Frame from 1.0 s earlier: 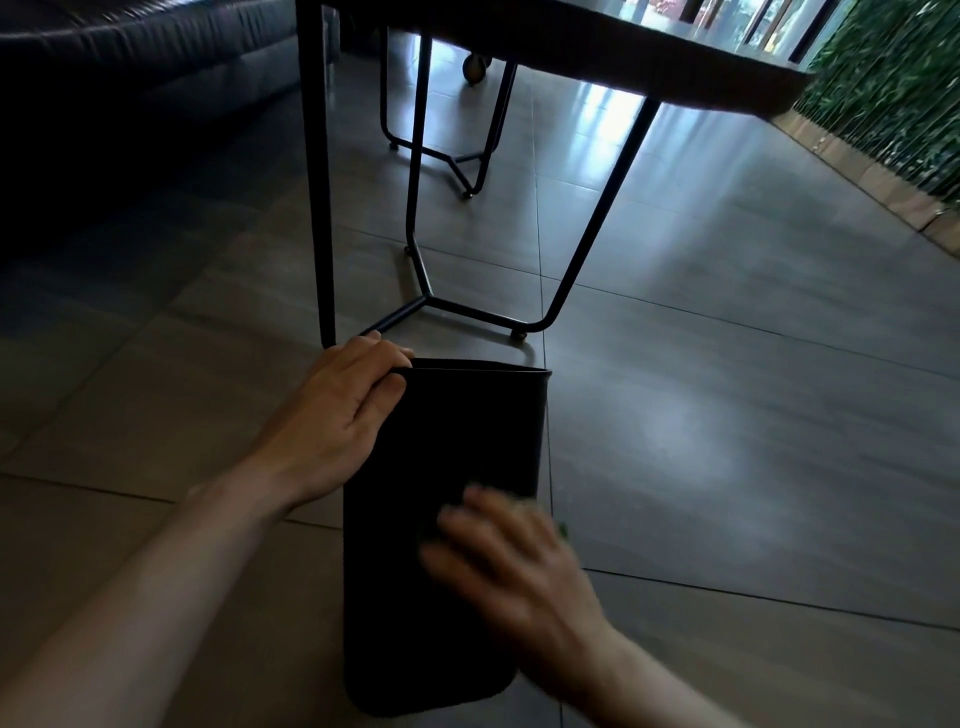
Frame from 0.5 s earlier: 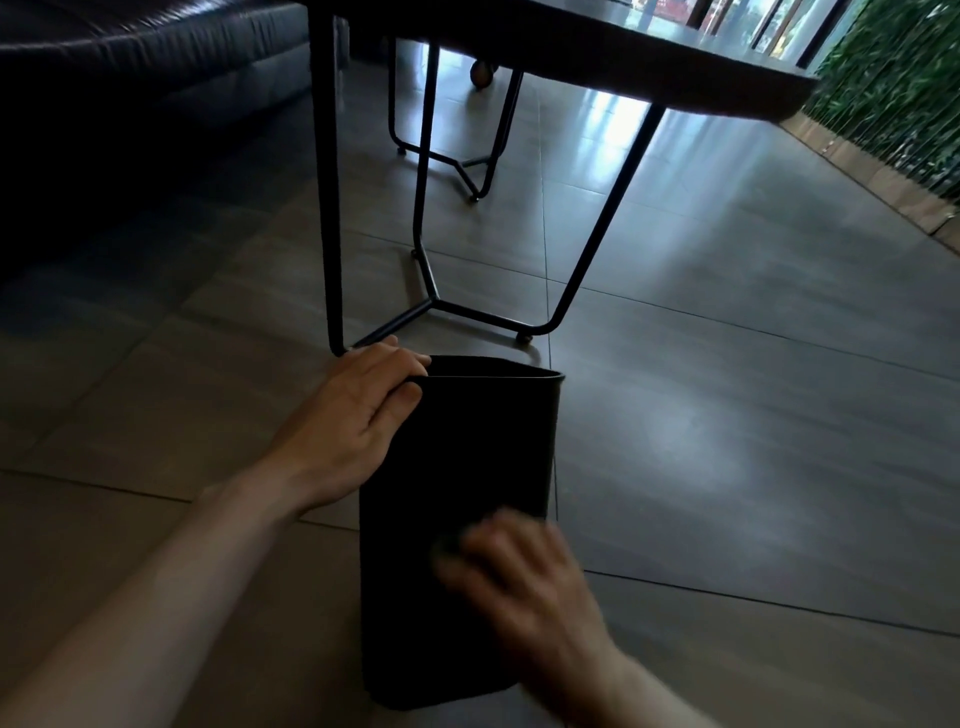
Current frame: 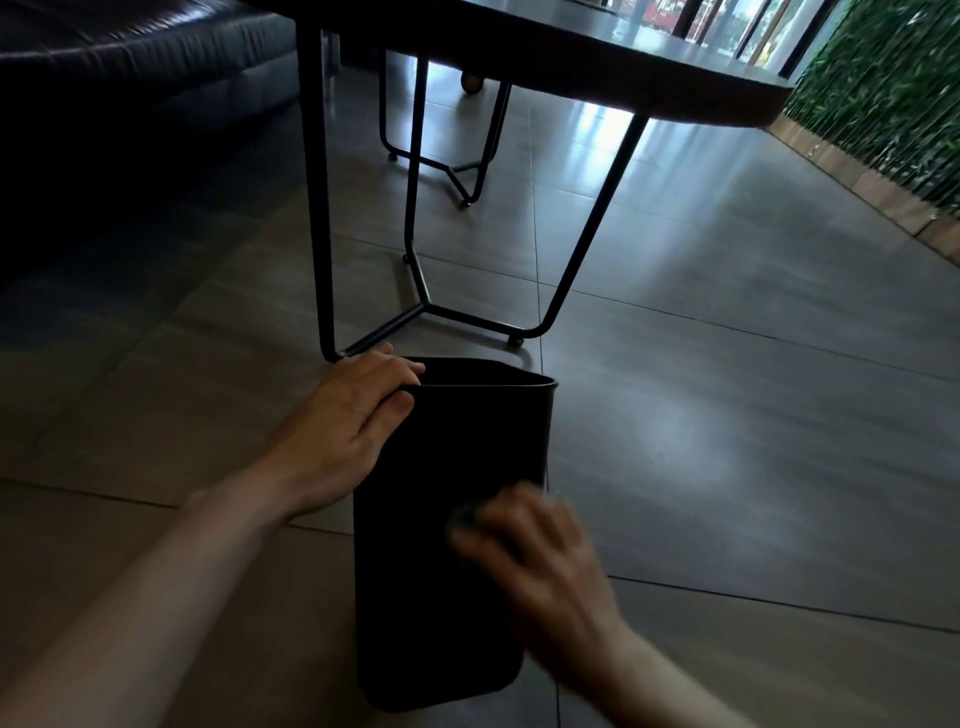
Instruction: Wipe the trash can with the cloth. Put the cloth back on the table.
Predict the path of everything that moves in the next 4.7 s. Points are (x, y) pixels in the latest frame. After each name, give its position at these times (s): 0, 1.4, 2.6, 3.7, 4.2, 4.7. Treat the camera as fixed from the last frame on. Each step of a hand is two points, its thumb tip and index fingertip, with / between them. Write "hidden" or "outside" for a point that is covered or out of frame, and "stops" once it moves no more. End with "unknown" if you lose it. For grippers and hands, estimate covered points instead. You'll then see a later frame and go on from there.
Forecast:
black trash can: (449, 531) (431, 527) (450, 504) (431, 510) stops
green cloth: (495, 525) (635, 462) (626, 548) (657, 433) (608, 423) (799, 317)
left hand: (410, 397)/(421, 399) (413, 413)/(381, 452) (363, 403)/(347, 419) (647, 450)/(602, 324) (540, 425)/(588, 385) (728, 252)/(771, 273)
right hand: (468, 551)/(457, 527) (641, 388)/(625, 417) (582, 461)/(573, 465) (675, 376)/(630, 382) (613, 462)/(612, 405) (873, 403)/(845, 326)

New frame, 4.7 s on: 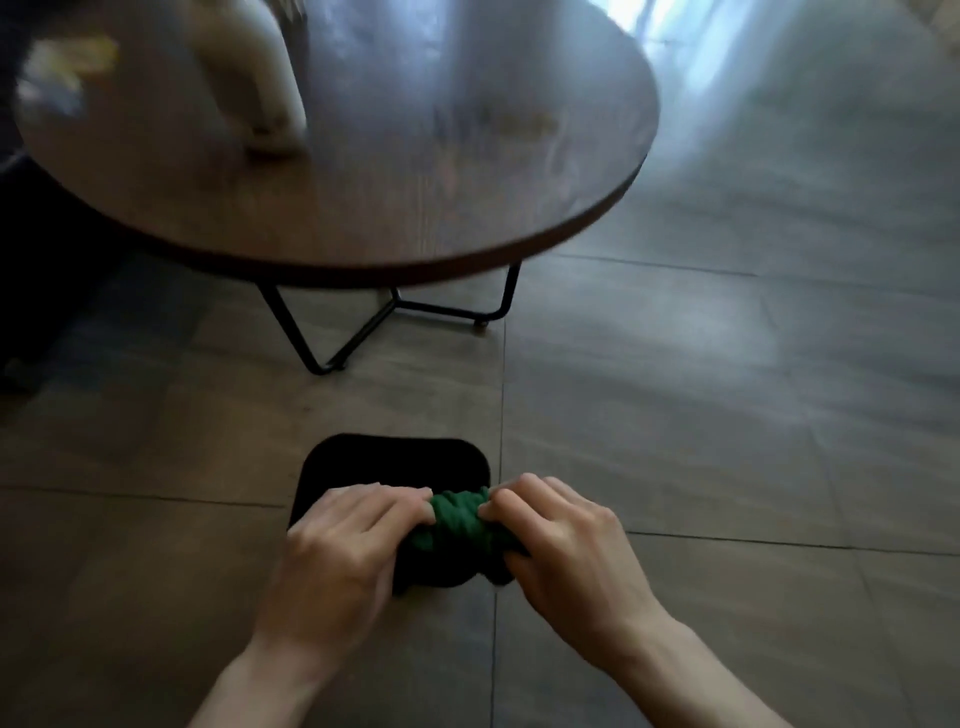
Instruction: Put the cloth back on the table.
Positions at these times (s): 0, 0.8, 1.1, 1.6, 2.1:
green cloth: (454, 533) outside outside outside (525, 47)
left hand: (396, 525)/(430, 521) outside outside outside (521, 55)/(511, 41)
right hand: (513, 557)/(495, 523) outside outside outside (547, 66)/(542, 50)

